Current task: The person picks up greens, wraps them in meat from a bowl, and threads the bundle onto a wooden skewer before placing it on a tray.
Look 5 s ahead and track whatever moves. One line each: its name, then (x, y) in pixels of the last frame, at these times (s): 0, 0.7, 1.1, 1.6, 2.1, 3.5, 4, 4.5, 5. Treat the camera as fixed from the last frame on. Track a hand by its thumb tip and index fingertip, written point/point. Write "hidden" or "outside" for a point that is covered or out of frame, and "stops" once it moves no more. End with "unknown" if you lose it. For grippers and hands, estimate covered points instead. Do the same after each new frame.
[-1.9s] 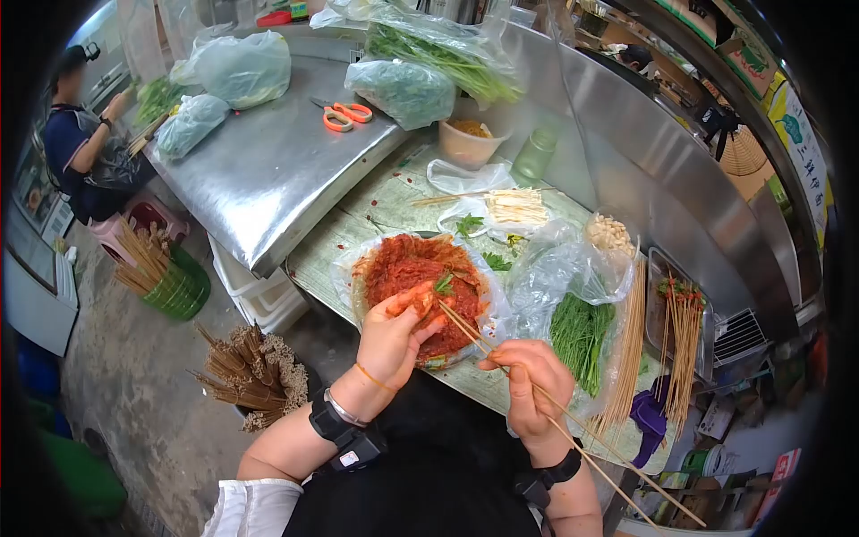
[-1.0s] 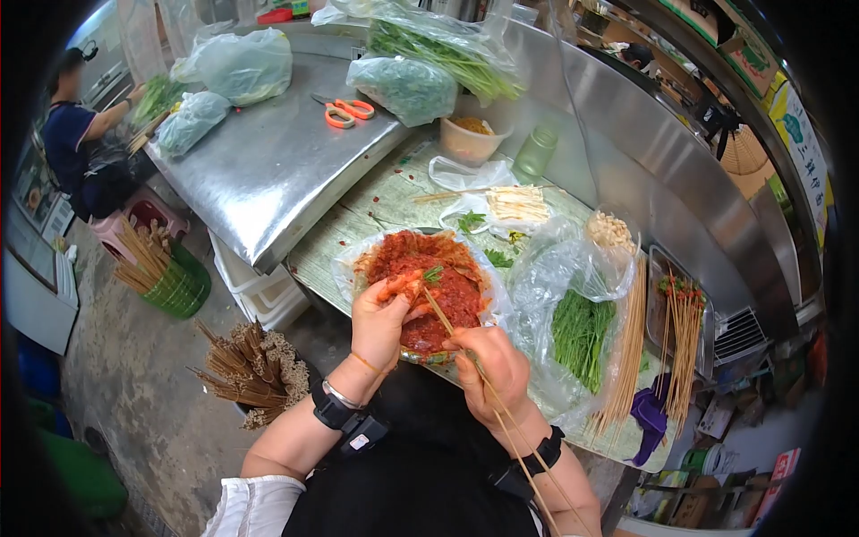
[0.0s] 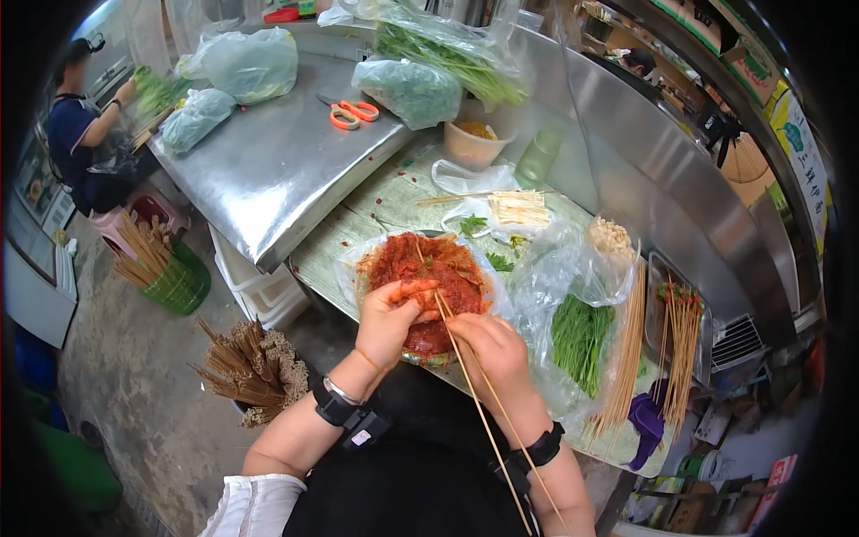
pair of wooden skewers: (491, 409) (489, 393) (487, 391) (481, 399) (473, 384) (504, 335) (655, 346) (682, 347) hidden
meat-wrapped bundle of greens: (429, 290) (422, 266) (423, 267) (416, 272) (409, 261) (408, 264) (608, 241) (683, 296) hidden
left hand: (420, 296)/(429, 284) (421, 280)/(424, 258) (418, 279)/(423, 261) (414, 278)/(421, 262) (406, 268)/(416, 251) (438, 289)/(396, 231) (430, 275)/(413, 230) (409, 284)/(412, 259) (427, 294)/(436, 267)
right hand: (459, 339)/(456, 325) (467, 340)/(468, 330) (463, 342)/(463, 332) (451, 339)/(450, 332) (446, 336)/(446, 324) (540, 354)/(534, 337) (665, 371)/(660, 359) (694, 345)/(686, 338) (601, 337)/(604, 337)

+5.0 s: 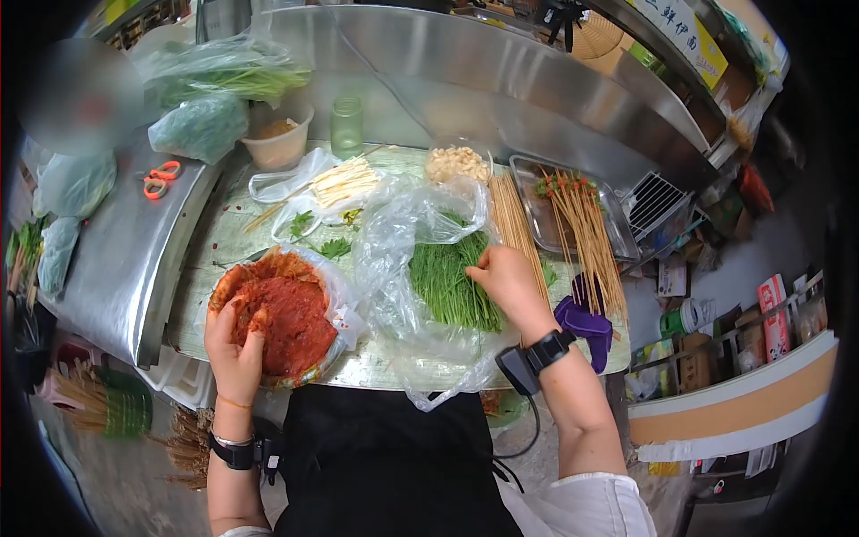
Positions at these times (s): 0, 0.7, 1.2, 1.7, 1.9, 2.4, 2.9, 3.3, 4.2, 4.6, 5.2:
sprig of greens: hidden (515, 283) (445, 317) (316, 340) (303, 335) (300, 349) (350, 331) (361, 334) (337, 345) (281, 351) (290, 327)
slice of red marinated meat: hidden hidden hidden hidden hidden hidden hidden (244, 298) (237, 299) (253, 301) (281, 332)
left hand: (253, 325)/(247, 296) (241, 339)/(241, 316) (303, 336)/(292, 317) (294, 348)/(303, 330) (289, 345)/(295, 330) (295, 359)/(292, 338) (237, 312)/(235, 296) (244, 307)/(239, 301) (246, 303)/(251, 288) (258, 307)/(269, 304) (277, 337)/(287, 321)
right hand: (476, 270)/(480, 268) (497, 271)/(498, 275) (423, 299)/(425, 304) (321, 353)/(328, 341) (319, 355)/(318, 339) (311, 348)/(310, 337) (365, 334)/(368, 328) (378, 334)/(381, 328) (354, 341)/(356, 332) (304, 347)/(299, 337) (295, 323)/(299, 314)

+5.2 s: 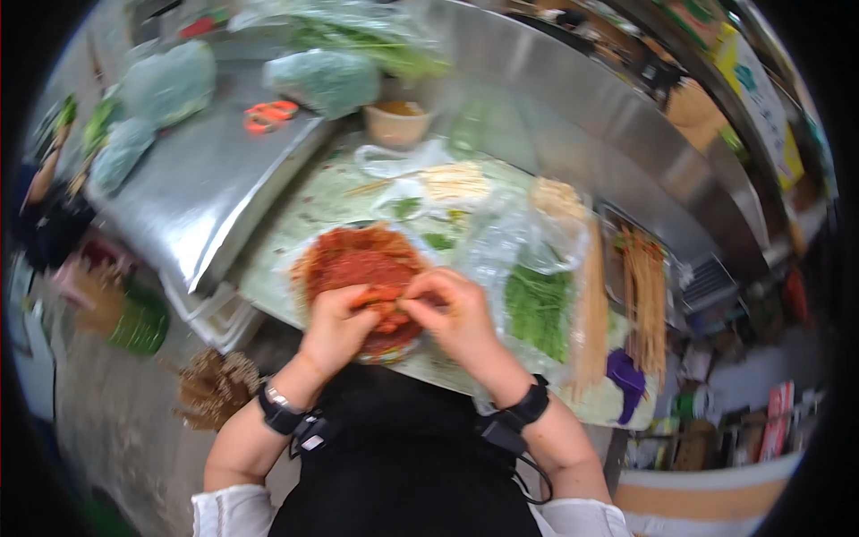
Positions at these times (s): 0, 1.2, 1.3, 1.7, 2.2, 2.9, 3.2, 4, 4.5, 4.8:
sprig of greens: (400, 306) (401, 278) (403, 270) (397, 280) (402, 290) (396, 280) (395, 280) (400, 273) (390, 270) (393, 278)
slice of red marinated meat: (385, 307) (379, 289) (385, 286) (380, 295) (381, 305) (381, 300) stops
pair of wooden skewers: hidden (587, 288) (544, 296) (513, 342) (547, 304) (528, 334) (528, 333) (515, 340) (500, 400) (501, 391)
left hand: (380, 311)/(395, 299) (376, 292)/(383, 270) (376, 288)/(383, 266) (367, 298)/(376, 274) (376, 313)/(383, 287) (370, 304)/(377, 278) (368, 303)/(377, 279) (376, 302)/(383, 273) (373, 305)/(372, 277) (373, 309)/(373, 283)
right hand: (411, 304)/(418, 297) (607, 282)/(603, 282) (570, 290)/(565, 287) (463, 328)/(451, 327) (516, 281)/(491, 292) (514, 319)/(489, 315) (516, 322)/(494, 316) (500, 321)/(478, 313) (443, 349)/(434, 339) (416, 330)/(411, 320)

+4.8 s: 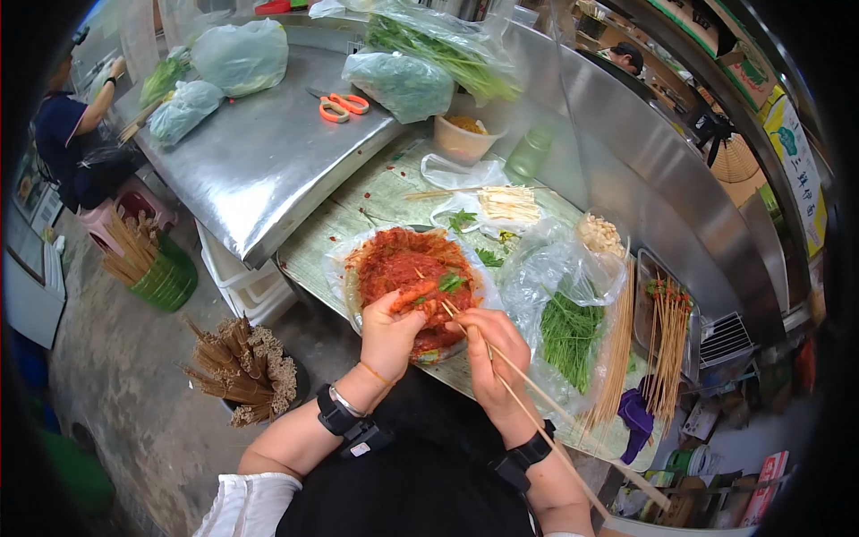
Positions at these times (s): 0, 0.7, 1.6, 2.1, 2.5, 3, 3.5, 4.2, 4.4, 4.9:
sprig of greens: (448, 283) (670, 289) hidden hidden hidden hidden hidden hidden hidden hidden
slice of red marinated meat: (432, 298) (675, 287) hidden hidden hidden hidden hidden hidden hidden hidden
pair of wooden skewers: (534, 403) (673, 348) hidden hidden hidden hidden hidden hidden hidden hidden
sprig of greens: hidden hidden hidden hidden (587, 328) (602, 301) (571, 303) (515, 324) (507, 312) (487, 316)
left hand: (424, 309)/(429, 285) (396, 285)/(402, 249) (400, 288)/(411, 259) (402, 285)/(413, 262) (402, 287)/(413, 265) (405, 285)/(418, 266) (405, 285)/(417, 267) (495, 337)/(506, 313) (486, 329)/(493, 316) (457, 317)/(465, 288)
right hand: (467, 334)/(464, 323) (692, 333)/(689, 324) (601, 292)/(602, 287) (625, 319)/(619, 317) (589, 336)/(590, 332) (606, 303)/(597, 289) (572, 307)/(563, 293) (531, 328)/(526, 319) (520, 323)/(519, 313) (482, 323)/(484, 309)

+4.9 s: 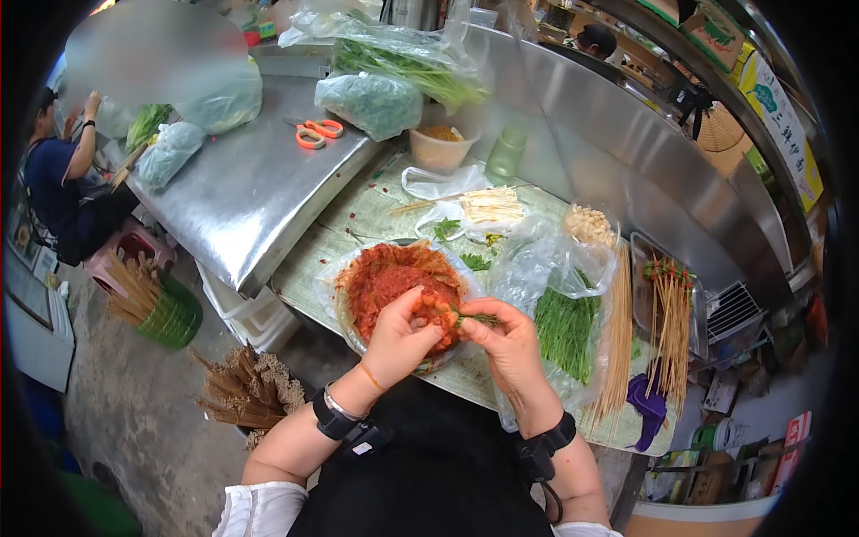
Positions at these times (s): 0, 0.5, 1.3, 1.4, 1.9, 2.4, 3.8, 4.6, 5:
sprig of greens: (470, 320) (503, 330) (514, 347) (512, 347) (496, 345) (490, 353) (437, 297) (429, 292) (434, 273)
slice of red marinated meat: hidden hidden (386, 260) (377, 260) (390, 261) (389, 255) (413, 299) (407, 296) (417, 290)
pair of wooden skewers: hidden hidden hidden hidden hidden hidden hidden (652, 289) (564, 313)
left hand: (441, 324)/(446, 295) (366, 301)/(372, 287) (379, 278)/(379, 270) (372, 271)/(375, 265) (395, 273)/(407, 258) (388, 264)/(395, 256) (413, 307)/(423, 295) (406, 302)/(414, 282) (411, 288)/(413, 271)
right hand: (465, 327)/(466, 313) (510, 341)/(517, 332) (524, 354)/(531, 348) (522, 354)/(529, 347) (505, 352)/(509, 344) (498, 360)/(502, 352) (503, 299)/(506, 290) (649, 310)/(648, 313) (594, 304)/(586, 305)

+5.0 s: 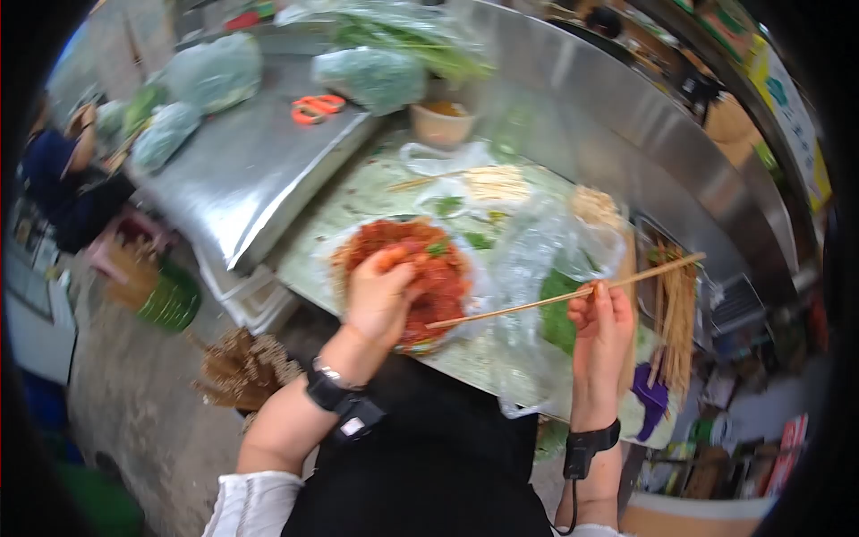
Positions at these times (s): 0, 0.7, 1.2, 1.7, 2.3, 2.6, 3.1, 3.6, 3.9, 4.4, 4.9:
sprig of greens: (435, 250) (434, 282) (427, 274) (432, 276) (421, 256) (422, 254) (419, 259) (426, 266) (413, 250) (675, 255) hidden
slice of red marinated meat: (416, 267) (409, 285) (410, 278) (413, 283) (410, 274) (410, 273) (405, 275) (412, 279) (406, 254) (678, 254) hidden
pair of wooden skewers: (570, 295) (550, 280) (558, 285) (565, 290) (565, 320) (557, 332) (551, 380) (496, 392) (536, 328) (689, 309) hidden
left hand: (410, 265)/(413, 247) (406, 295)/(421, 276) (409, 289)/(424, 262) (410, 275)/(424, 265) (395, 272)/(406, 255) (397, 273)/(408, 253) (401, 284)/(404, 257) (406, 287)/(414, 262) (385, 267)/(387, 240) (391, 276)/(393, 236) (387, 278)/(391, 246)
right hand: (602, 287)/(594, 288) (546, 265)/(523, 267) (543, 268)/(522, 273) (537, 267)/(514, 274) (547, 293)/(520, 296) (534, 305)/(508, 304) (491, 321)/(481, 317) (438, 318)/(437, 306) (520, 319)/(507, 313) (709, 299)/(706, 288) (620, 303)/(617, 300)

